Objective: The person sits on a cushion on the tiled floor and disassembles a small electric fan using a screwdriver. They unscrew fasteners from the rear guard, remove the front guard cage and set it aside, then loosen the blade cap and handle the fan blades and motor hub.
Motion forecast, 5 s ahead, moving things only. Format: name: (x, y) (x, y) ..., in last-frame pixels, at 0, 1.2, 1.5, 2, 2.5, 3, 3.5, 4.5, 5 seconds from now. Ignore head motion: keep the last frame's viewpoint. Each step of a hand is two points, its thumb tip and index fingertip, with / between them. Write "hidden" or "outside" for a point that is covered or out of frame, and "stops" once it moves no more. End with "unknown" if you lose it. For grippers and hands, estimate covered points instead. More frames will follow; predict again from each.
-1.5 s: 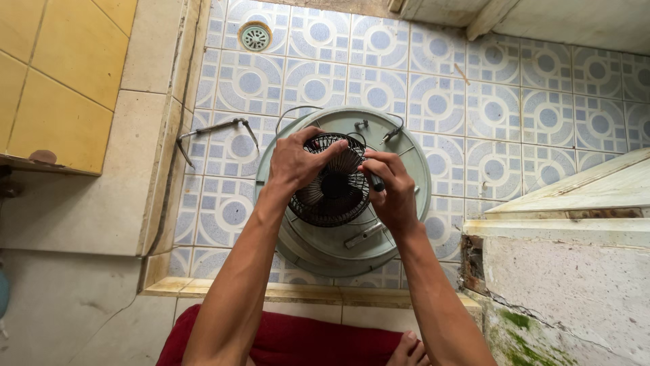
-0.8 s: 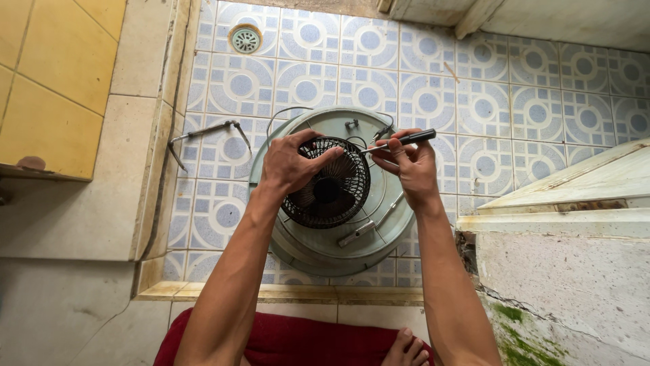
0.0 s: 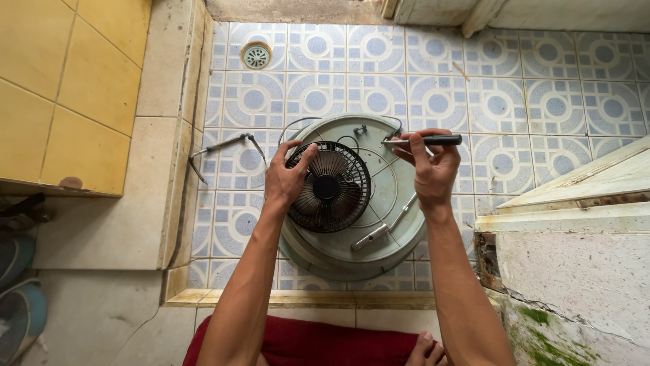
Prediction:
black-handled screwdriver: (425, 140) (389, 160) (371, 184) (382, 168) (389, 151) (389, 172) (371, 174) (411, 157) (393, 154)
left hand: (314, 149)/(299, 145) (360, 166)/(331, 148) (357, 164)/(327, 145) (352, 166)/(325, 149) (355, 169)/(329, 150) (359, 168)/(323, 144) (348, 173)/(318, 154) (329, 160)/(308, 145) (347, 146)/(325, 141)
right hand: (414, 135)/(416, 130) (373, 162)/(376, 156) (365, 178)/(360, 171) (364, 166)/(368, 159) (371, 154)/(377, 148) (373, 171)/(375, 163) (356, 166)/(358, 160) (397, 156)/(398, 151) (377, 156)/(382, 148)

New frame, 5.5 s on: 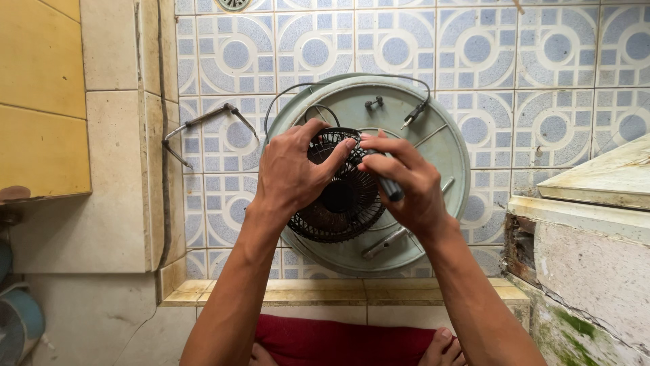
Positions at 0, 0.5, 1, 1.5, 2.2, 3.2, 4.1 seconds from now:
small black electric fan: (337, 187) (333, 187) (337, 189) (335, 192) (336, 197) (333, 204) (336, 215)
black-handled screwdriver: (385, 180) (387, 179) (403, 118) (405, 97) (426, 102) (385, 174) (394, 162)
left hand: (353, 144)/(330, 133) (351, 149)/(329, 135) (354, 157)/(334, 139) (360, 162)/(332, 137) (356, 160)/(351, 132) (356, 181)/(312, 140) (360, 195)/(343, 146)
right hand: (362, 166)/(366, 160) (365, 161)/(367, 155) (375, 131)/(381, 121) (392, 103)/(391, 99) (406, 99)/(400, 98) (365, 169)/(368, 165) (375, 168)/(378, 160)

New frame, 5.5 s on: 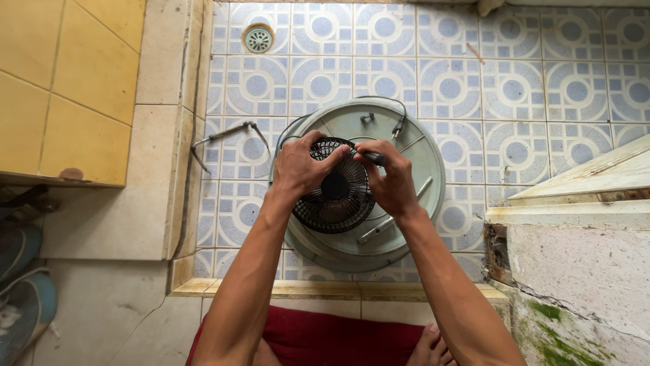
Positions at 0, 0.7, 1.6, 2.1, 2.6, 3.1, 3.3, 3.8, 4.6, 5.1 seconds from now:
small black electric fan: (334, 187) (353, 181) (359, 183) (362, 180) (359, 185) (350, 177) (346, 179) (343, 195) (353, 201) (348, 200)
black-handled screwdriver: (370, 156) (403, 155) (405, 155) (420, 115) (423, 112) (389, 129) (379, 139) (389, 167) (421, 159) (434, 203)
left hand: (346, 151)/(324, 142) (361, 146)/(334, 136) (378, 164)/(357, 133) (377, 162)/(360, 132) (378, 171)/(358, 133) (351, 154)/(332, 132) (348, 157)/(325, 135) (360, 187)/(322, 140) (362, 187)/(319, 144) (351, 197)/(285, 184)
right hand: (359, 157)/(359, 148) (385, 151)/(388, 144) (391, 152)/(393, 145) (403, 123)/(405, 117) (412, 110)/(411, 111) (372, 133)/(372, 127) (364, 142)/(362, 135) (370, 165)/(373, 158) (402, 157)/(400, 148) (428, 201)/(425, 190)

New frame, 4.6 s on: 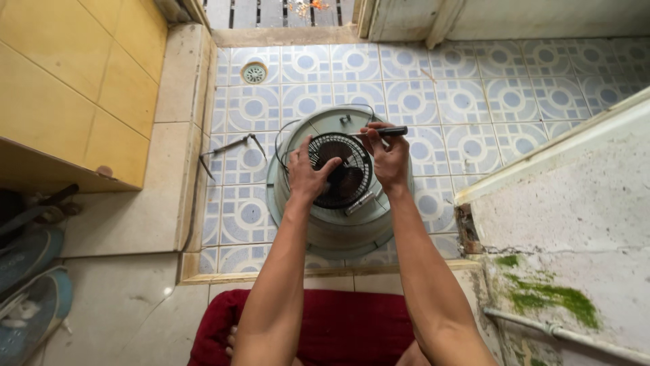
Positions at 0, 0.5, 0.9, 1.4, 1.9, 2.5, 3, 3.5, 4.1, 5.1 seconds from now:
black-handled screwdriver: (385, 131) (399, 164) (404, 164) (400, 166) (389, 146) (367, 149) (392, 132) (393, 138) (394, 156) (395, 172)
left hand: (344, 157)/(308, 128) (335, 164)/(283, 164) (340, 179)/(298, 161) (347, 147)/(335, 129) (358, 154)/(339, 133) (359, 154)/(341, 134) (359, 154)/(343, 135) (357, 154)/(336, 130) (364, 152)/(328, 134) (360, 151)/(327, 136)
right hand: (370, 130)/(369, 126) (393, 160)/(391, 156) (397, 161)/(396, 157) (391, 163)/(391, 159) (377, 145)/(377, 141) (358, 147)/(361, 143) (386, 128)/(383, 133) (387, 135)/(384, 136) (385, 153)/(386, 151) (384, 169)/(386, 163)

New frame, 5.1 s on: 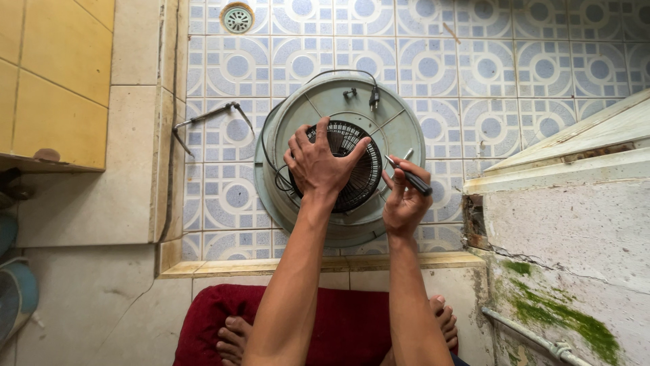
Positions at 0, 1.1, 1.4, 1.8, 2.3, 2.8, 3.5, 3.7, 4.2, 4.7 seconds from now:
black-handled screwdriver: (409, 177) (400, 140) (415, 128) (418, 141) (467, 173) (419, 155) (443, 160) (435, 163) (448, 168) (422, 161)
left hand: (367, 143)/(327, 120) (368, 143)/(323, 122) (365, 141)/(321, 122) (364, 138)/(319, 122) (352, 137)/(298, 132) (349, 136)/(303, 132) (409, 152)/(410, 135) (394, 149)/(385, 131) (409, 154)/(401, 150) (356, 147)/(323, 119)
right hand: (396, 173)/(399, 164) (384, 139)/(387, 139) (404, 126)/(403, 128) (417, 136)/(410, 136) (473, 165)/(462, 163) (409, 150)/(408, 146) (445, 158)/(437, 151) (446, 163)/(436, 152) (438, 165)/(433, 154) (406, 154)/(409, 151)

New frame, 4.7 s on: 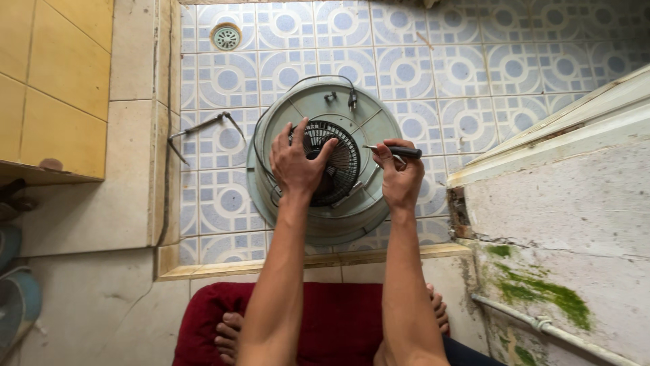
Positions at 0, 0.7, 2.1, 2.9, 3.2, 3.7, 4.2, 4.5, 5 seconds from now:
black-handled screwdriver: (396, 150) (385, 139) (382, 134) (387, 137) (390, 136) (380, 130) (381, 134) (395, 146) (375, 132)
left hand: (336, 142)/(305, 119) (334, 141)/(305, 123) (335, 141)/(307, 123) (335, 141)/(307, 123) (333, 140)/(306, 123) (335, 141)/(307, 123) (329, 135)/(300, 123) (332, 137)/(290, 124) (330, 135)/(294, 128)
right hand: (381, 145)/(384, 143) (369, 134)/(373, 134) (368, 135)/(373, 134) (373, 133)/(374, 133) (379, 133)/(380, 134) (366, 132)/(371, 132) (368, 132)/(372, 130) (384, 138)/(385, 138) (359, 136)/(365, 136)

